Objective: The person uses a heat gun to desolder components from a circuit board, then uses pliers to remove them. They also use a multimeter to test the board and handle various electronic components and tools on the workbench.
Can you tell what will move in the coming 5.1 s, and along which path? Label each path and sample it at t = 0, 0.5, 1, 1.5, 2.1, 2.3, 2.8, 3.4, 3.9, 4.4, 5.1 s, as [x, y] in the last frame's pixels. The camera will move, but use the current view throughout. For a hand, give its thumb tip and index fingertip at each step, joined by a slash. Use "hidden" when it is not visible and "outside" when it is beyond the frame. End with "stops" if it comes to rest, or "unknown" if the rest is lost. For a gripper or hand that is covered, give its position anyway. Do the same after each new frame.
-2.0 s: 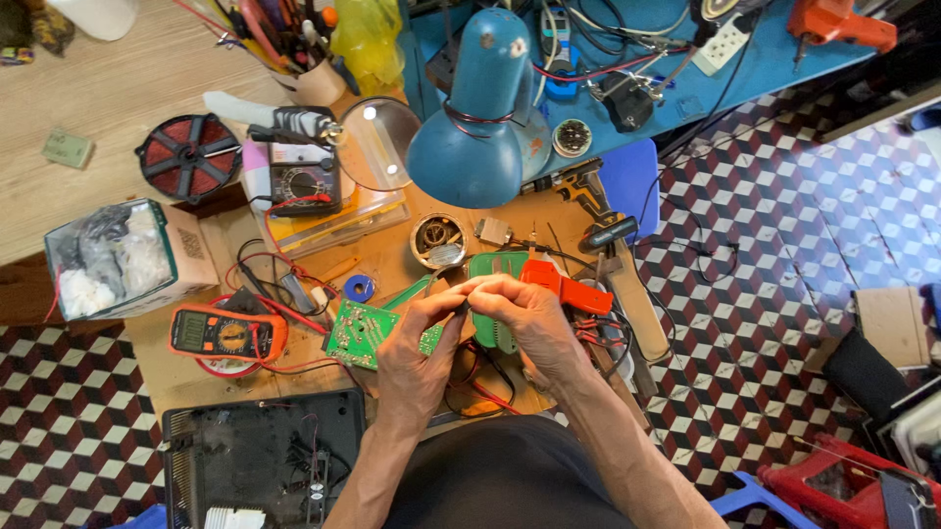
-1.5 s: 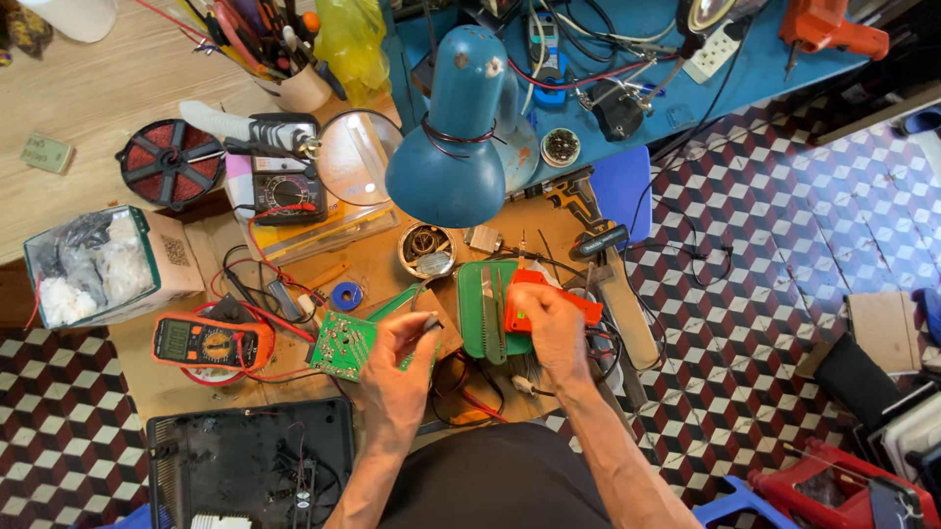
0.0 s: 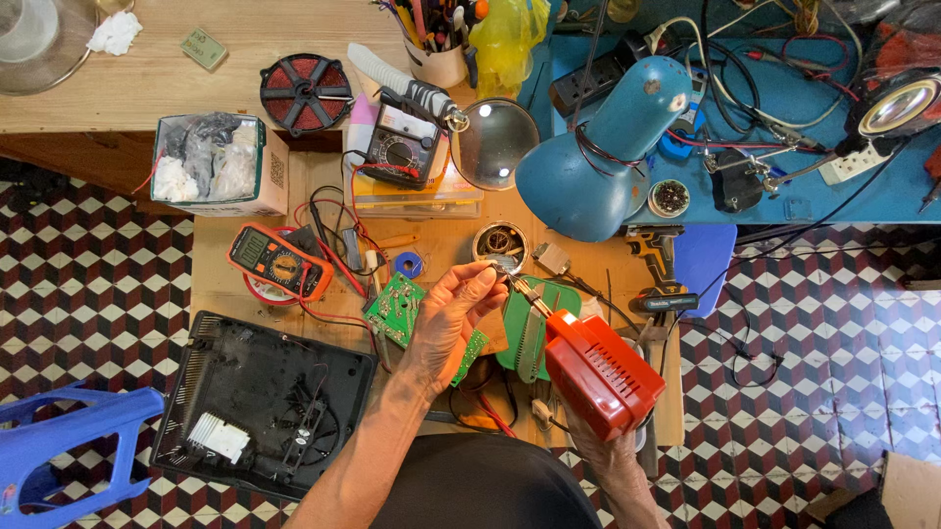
small black electronic component: [500, 276] [501, 275] [504, 274] [509, 275] [505, 276] [509, 276] [506, 279] [466, 281] [481, 305] [465, 314] [482, 339]
red soldering gun: [595, 370] [581, 372] [578, 372] [586, 371] [588, 370] [589, 371] [609, 368] [563, 333] [555, 319] [573, 316] [573, 316]
left hand: [482, 278]/[488, 270] [487, 279]/[490, 270] [491, 280]/[494, 270] [495, 282]/[498, 270] [489, 277]/[496, 270] [494, 279]/[498, 271] [492, 279]/[496, 276] [448, 276]/[458, 283] [466, 312]/[472, 294] [448, 317]/[455, 304] [475, 344]/[476, 319]
right hand: [561, 385]/[559, 361] [568, 388]/[563, 375] [574, 398]/[567, 382] [577, 397]/[572, 384] [577, 394]/[575, 384] [577, 393]/[574, 382] [580, 386]/[588, 375] [588, 351]/[588, 320] [566, 340]/[578, 306] [660, 398]/[656, 397] [611, 404]/[620, 388]

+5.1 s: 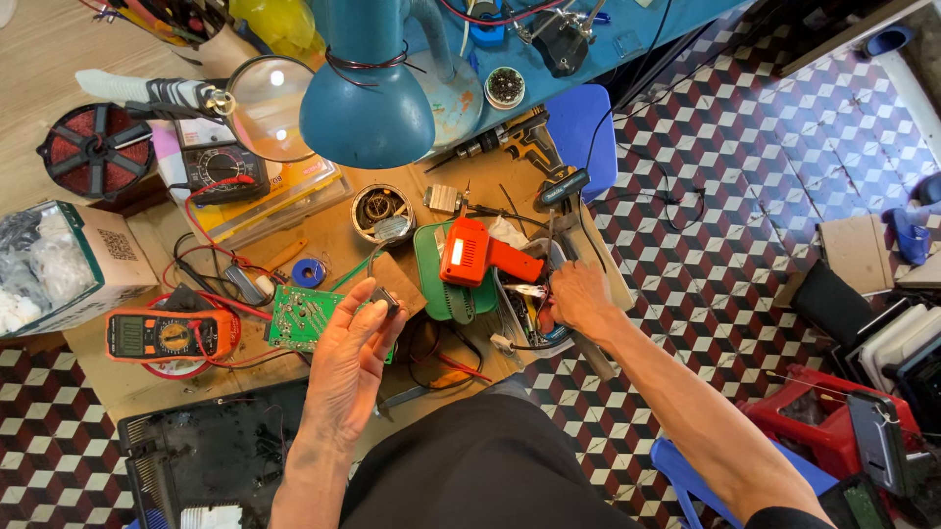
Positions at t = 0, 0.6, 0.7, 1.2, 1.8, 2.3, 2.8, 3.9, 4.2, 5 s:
small black electronic component: [384, 301] [390, 264] [389, 255] [353, 215] [360, 220] [377, 226] [376, 225] [366, 216] [356, 223] [353, 225]
red-handled needle-nose pliers: [559, 262] [592, 281] [564, 283] [428, 263] [408, 266] [421, 264] [420, 265] [422, 268] [417, 276] [412, 285]
left hand: [375, 309]/[374, 285] [382, 276]/[385, 243] [379, 266]/[383, 233] [337, 225]/[350, 201] [341, 225]/[360, 214] [360, 225]/[375, 223] [361, 227]/[378, 219] [350, 224]/[362, 210] [339, 232]/[353, 210] [339, 237]/[348, 218]
right hand: [561, 306]/[564, 288] [575, 300]/[571, 290] [542, 305]/[530, 294] [426, 282]/[422, 297] [409, 280]/[401, 298] [423, 271]/[416, 293] [424, 273]/[417, 294] [430, 280]/[424, 301] [425, 289]/[414, 313] [422, 293]/[405, 318]

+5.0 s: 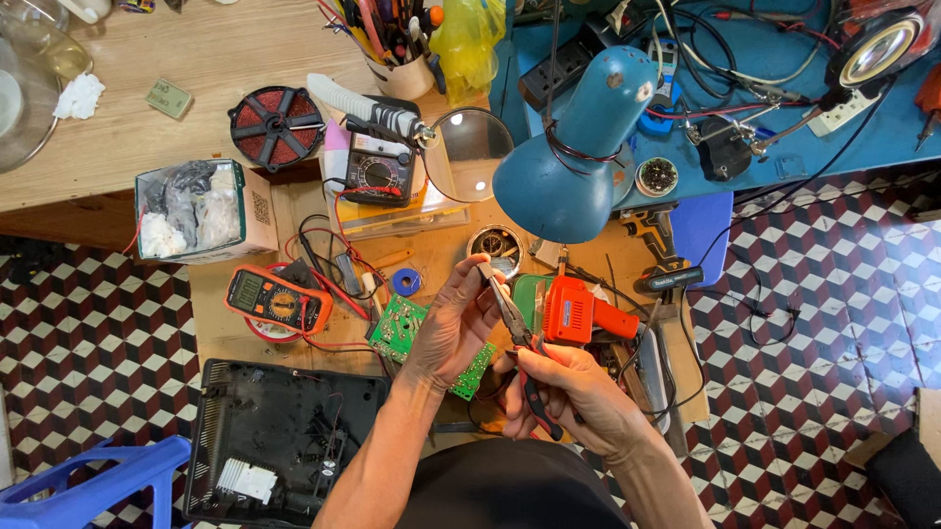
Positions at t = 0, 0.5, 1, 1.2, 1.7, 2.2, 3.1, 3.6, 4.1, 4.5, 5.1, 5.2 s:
small black electronic component: [484, 269] [492, 266] [501, 270] [500, 271] [502, 278] [495, 269] [496, 272] [495, 272] [496, 272] [497, 273] [432, 316] [429, 329]
red-handled needle-nose pliers: [522, 338] [522, 330] [531, 337] [531, 336] [529, 335] [521, 334] [523, 331] [522, 331] [515, 331] [517, 333] [631, 389] [620, 385]
left hand: [469, 276]/[481, 261] [474, 275]/[492, 256] [486, 272]/[498, 254] [485, 272]/[499, 259] [490, 271]/[506, 264] [482, 267]/[496, 260] [486, 269]/[490, 266] [486, 269]/[488, 265] [483, 266]/[494, 263] [486, 269]/[496, 263] [413, 313]/[434, 299] [407, 328]/[425, 311]
right hand: [532, 349]/[506, 367] [538, 343]/[509, 367] [534, 348]/[515, 359] [534, 347]/[519, 360] [534, 348]/[521, 370] [524, 349]/[504, 364] [528, 345]/[508, 356] [527, 345]/[508, 360] [516, 343]/[503, 367] [519, 348]/[502, 363] [626, 402]/[636, 414] [621, 396]/[625, 411]

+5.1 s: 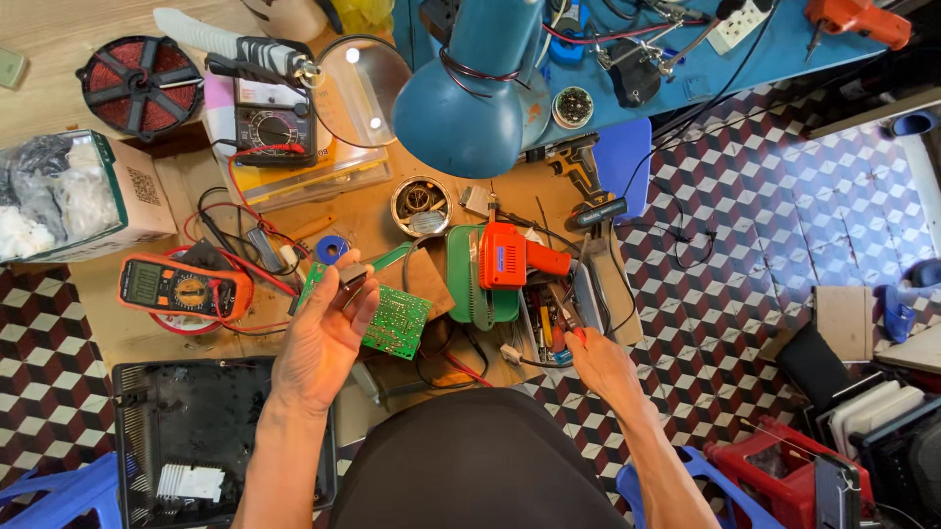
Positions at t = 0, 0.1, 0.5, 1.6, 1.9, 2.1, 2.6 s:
small black electronic component: [353, 276] [352, 290] [368, 287] [264, 330] [268, 322] [262, 321] [329, 310]
red-handled needle-nose pliers: [572, 322] [563, 320] [551, 314] [469, 367] [469, 367] [469, 367] hidden
green circuit board with yellow component side: [375, 314] [375, 314] [375, 314] [320, 325] [303, 330] [310, 333] [458, 287]
left hand: [329, 275]/[353, 258] [325, 292]/[346, 272] [349, 298]/[356, 271] [264, 335]/[263, 325] [264, 328]/[267, 315] [258, 327]/[260, 313] [327, 317]/[331, 297]
right hand: [570, 335]/[581, 345] [565, 331]/[571, 344] [555, 334]/[569, 314] [365, 350]/[365, 281] [359, 351]/[350, 280] [368, 365]/[381, 289] [495, 295]/[480, 267]

